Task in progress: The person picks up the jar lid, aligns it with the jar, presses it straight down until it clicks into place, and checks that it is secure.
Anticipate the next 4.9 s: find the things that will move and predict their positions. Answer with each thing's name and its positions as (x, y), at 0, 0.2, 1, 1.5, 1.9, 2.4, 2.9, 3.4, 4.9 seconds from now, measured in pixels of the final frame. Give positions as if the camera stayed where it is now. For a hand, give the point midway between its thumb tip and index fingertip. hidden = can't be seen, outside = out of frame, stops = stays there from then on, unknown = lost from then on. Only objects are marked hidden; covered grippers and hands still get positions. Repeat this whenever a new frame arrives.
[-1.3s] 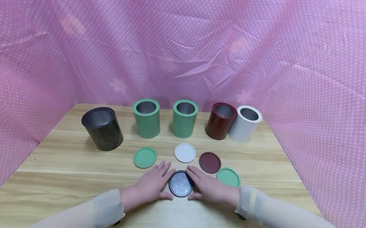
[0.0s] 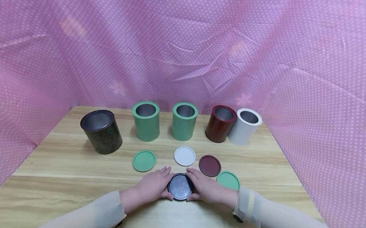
black round jar lid: (180, 187) (180, 185) (170, 172) (154, 157) (139, 149) (115, 138) (99, 127) (94, 122) (98, 125)
left hand: (171, 185) (171, 183) (163, 171) (146, 157) (131, 149) (107, 139) (86, 127) (83, 121) (88, 124)
right hand: (183, 185) (183, 183) (171, 171) (158, 156) (144, 147) (122, 137) (105, 125) (101, 120) (103, 122)

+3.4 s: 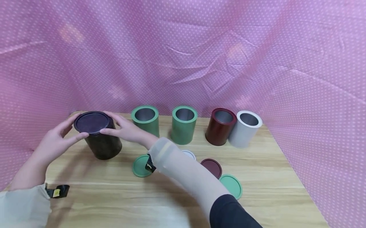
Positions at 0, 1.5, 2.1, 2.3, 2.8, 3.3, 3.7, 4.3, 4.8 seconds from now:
black round jar lid: (92, 123) (97, 126) stops
left hand: (82, 122) (87, 124) (88, 125) (88, 125) (88, 126) (87, 126) (87, 127) (87, 127) (87, 124)

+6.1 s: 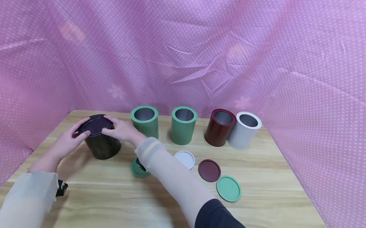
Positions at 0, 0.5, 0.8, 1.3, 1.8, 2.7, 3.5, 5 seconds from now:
left hand: (87, 124) (88, 123) (88, 122) (86, 116) (99, 126) (130, 150) (134, 162) (134, 164)
right hand: (100, 123) (101, 121) (102, 119) (107, 116) (118, 132) (142, 151) (147, 162) (145, 161)

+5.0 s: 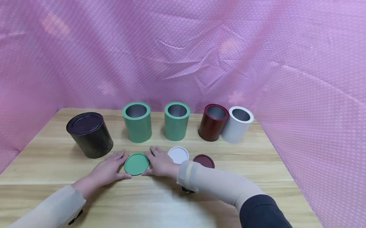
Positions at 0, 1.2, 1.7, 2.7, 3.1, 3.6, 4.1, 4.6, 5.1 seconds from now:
green round jar lid: (137, 164) (136, 164) (137, 163) (138, 161) (138, 158) (137, 150) (137, 143) (136, 134) (132, 125)
left hand: (128, 165) (129, 166) (130, 165) (131, 163) (130, 158) (128, 150) (128, 142) (126, 135) (123, 125)

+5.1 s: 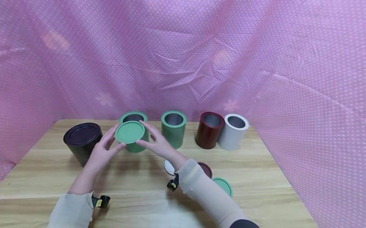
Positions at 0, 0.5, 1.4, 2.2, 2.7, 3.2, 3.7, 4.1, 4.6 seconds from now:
green round jar lid: (130, 132) (131, 126) (132, 121) (132, 118) (133, 116) (133, 119) stops
left hand: (121, 133) (121, 128) (121, 121) (122, 117) (123, 117) (123, 118) stops
right hand: (137, 130) (137, 126) (137, 120) (137, 117) (137, 115) (138, 118) stops

